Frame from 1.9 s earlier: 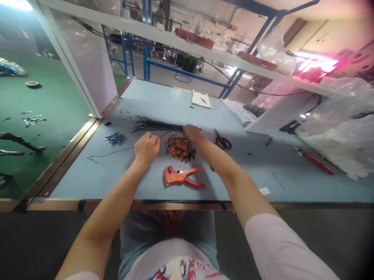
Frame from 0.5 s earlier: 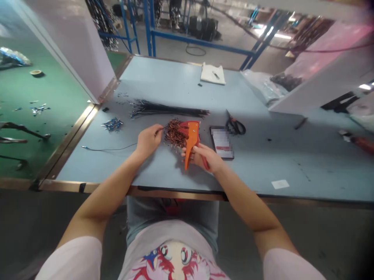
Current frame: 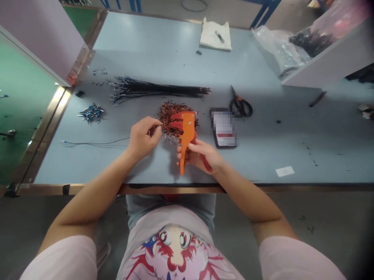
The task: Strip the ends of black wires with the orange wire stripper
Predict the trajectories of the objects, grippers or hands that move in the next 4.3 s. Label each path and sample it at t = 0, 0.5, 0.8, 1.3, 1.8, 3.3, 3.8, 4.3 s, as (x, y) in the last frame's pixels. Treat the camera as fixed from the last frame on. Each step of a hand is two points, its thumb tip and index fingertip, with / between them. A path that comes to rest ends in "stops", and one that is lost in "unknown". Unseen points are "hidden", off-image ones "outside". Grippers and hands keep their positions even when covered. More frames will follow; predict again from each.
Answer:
orange wire stripper: (188, 136) (187, 139) (186, 139) (187, 139) (188, 140) (171, 165) stops
black wire with blue tip: (116, 141) (118, 140) (118, 139) (118, 137) (121, 138) (132, 139) (132, 137) (134, 134)
left hand: (159, 127)/(163, 128) (161, 128)/(166, 130) (162, 128)/(166, 130) (162, 129)/(166, 131) (163, 131)/(164, 138) (176, 143)/(178, 143) (175, 144)/(176, 146) (172, 141)/(172, 144)
right hand: (186, 145)/(181, 143) (186, 148)/(178, 147) (185, 149)/(178, 148) (184, 149)/(180, 151) (183, 149)/(184, 154) (185, 146)/(182, 144) (185, 145)/(183, 148) (191, 143)/(189, 148)

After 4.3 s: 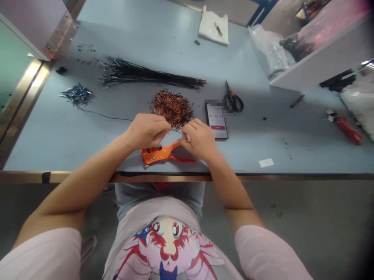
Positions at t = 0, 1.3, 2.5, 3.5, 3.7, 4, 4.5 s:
orange wire stripper: (164, 154) (164, 154) (164, 154) (172, 139) (195, 110) (180, 122) (183, 123)
black wire with blue tip: (126, 119) (109, 150) (92, 120) (89, 121) (98, 123) (109, 127) (112, 127)
left hand: (167, 129)/(166, 133) (169, 133)/(171, 135) (145, 116)/(147, 116) (139, 95)/(136, 100) (150, 103)/(146, 105) (164, 120)/(163, 121) (169, 126)/(171, 127)
right hand: (186, 133)/(183, 138) (176, 131)/(173, 133) (177, 130)/(167, 131) (180, 145)/(176, 137) (193, 123)/(183, 120) (182, 127)/(175, 132) (185, 129)/(176, 137)

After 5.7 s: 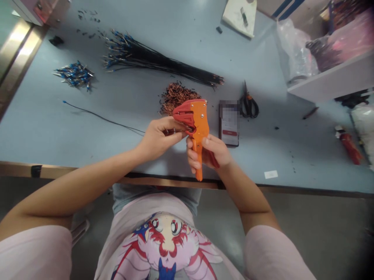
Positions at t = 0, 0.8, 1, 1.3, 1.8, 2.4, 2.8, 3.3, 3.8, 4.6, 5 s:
orange wire stripper: (200, 131) (198, 130) (198, 131) (198, 131) (198, 133) (199, 135) (200, 134) (199, 129) (206, 122) (202, 129) (201, 130)
black wire with blue tip: (124, 126) (123, 126) (123, 125) (122, 125) (124, 126) (126, 127) (126, 127) (125, 126) (113, 124) (116, 116) (116, 117)
left hand: (185, 134)/(190, 134) (183, 133)/(189, 134) (182, 133)/(189, 135) (182, 133)/(189, 135) (181, 134)/(190, 136) (188, 135)/(191, 134) (185, 137)/(190, 134) (186, 133)/(188, 133) (175, 118)/(173, 118) (173, 115)/(174, 118) (171, 117)/(175, 120)
right hand: (202, 139)/(190, 146) (201, 137)/(190, 147) (204, 138)/(190, 147) (204, 139)/(191, 148) (209, 145)/(191, 149) (218, 150)/(191, 153) (210, 150)/(191, 152) (200, 136)/(194, 147) (204, 129)/(195, 132) (194, 146)/(190, 141) (192, 143)/(195, 149)

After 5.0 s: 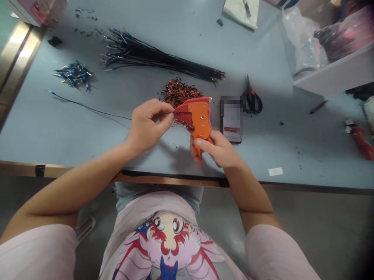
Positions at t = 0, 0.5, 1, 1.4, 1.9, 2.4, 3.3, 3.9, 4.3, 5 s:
orange wire stripper: (200, 127) (199, 123) (221, 110) (215, 114) (227, 109) (213, 113) (204, 126) (203, 127) (203, 127) (178, 144)
black wire with blue tip: (115, 116) (115, 116) (118, 122) (123, 119) (124, 118) (116, 124) (116, 121) (116, 120) (120, 121) (105, 113)
left hand: (170, 114)/(174, 117) (167, 114)/(169, 116) (176, 126)/(174, 126) (176, 126)/(177, 129) (171, 126)/(172, 130) (171, 114)/(170, 116) (172, 114)/(174, 116) (172, 115)/(175, 118) (172, 115)/(174, 117) (160, 92)/(160, 98)
right hand: (192, 141)/(195, 147) (195, 135)/(195, 142) (215, 120)/(204, 123) (195, 135)/(198, 127) (200, 126)/(209, 121) (199, 130)/(199, 125) (197, 148)/(191, 142) (194, 147)/(193, 147) (193, 142)/(203, 152) (179, 154)/(180, 140)

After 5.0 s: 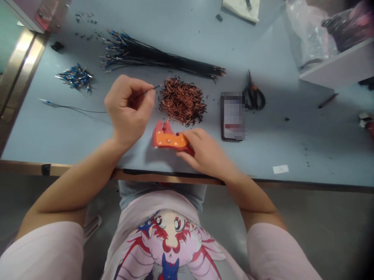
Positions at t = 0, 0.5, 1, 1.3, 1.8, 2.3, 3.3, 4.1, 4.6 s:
orange wire stripper: (177, 142) (174, 148) (174, 148) (174, 148) (177, 144) (200, 120) (194, 127) (194, 128) (198, 119)
black wire with blue tip: (102, 112) (131, 120) (115, 113) (113, 113) (106, 111) (121, 115) (130, 121) stops
left hand: (156, 90)/(156, 96) (178, 127)/(180, 129) (166, 116)/(167, 122) (164, 107)/(167, 109) (161, 88)/(148, 93) (175, 109)/(171, 113) (189, 132)/(189, 128) (190, 131)/(188, 129) (181, 123)/(181, 122)
right hand: (178, 152)/(180, 138) (191, 129)/(186, 125) (214, 112)/(206, 113) (205, 121)/(195, 114) (184, 151)/(182, 140) (196, 126)/(184, 131) (202, 129)/(183, 145) (199, 122)/(191, 147) (207, 108)/(191, 133)

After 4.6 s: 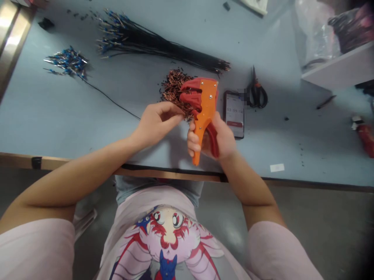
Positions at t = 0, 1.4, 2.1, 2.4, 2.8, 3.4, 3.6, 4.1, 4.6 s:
black wire with blue tip: (130, 114) (120, 106) (120, 104) (121, 105) (119, 107) (120, 125) stops
left hand: (184, 117)/(184, 117) (177, 103)/(173, 106) (178, 105)/(170, 110) (177, 104)/(175, 109) (172, 103)/(176, 107) (170, 104)/(171, 111) (171, 106)/(169, 113) (172, 100)/(171, 106) (173, 101)/(173, 107)
right hand: (213, 103)/(194, 129) (196, 130)/(189, 130) (197, 125)/(195, 141) (203, 125)/(195, 138) (202, 126)/(193, 136) (199, 122)/(195, 137) (197, 121)/(197, 140) (203, 122)/(189, 133) (201, 124)/(193, 138)

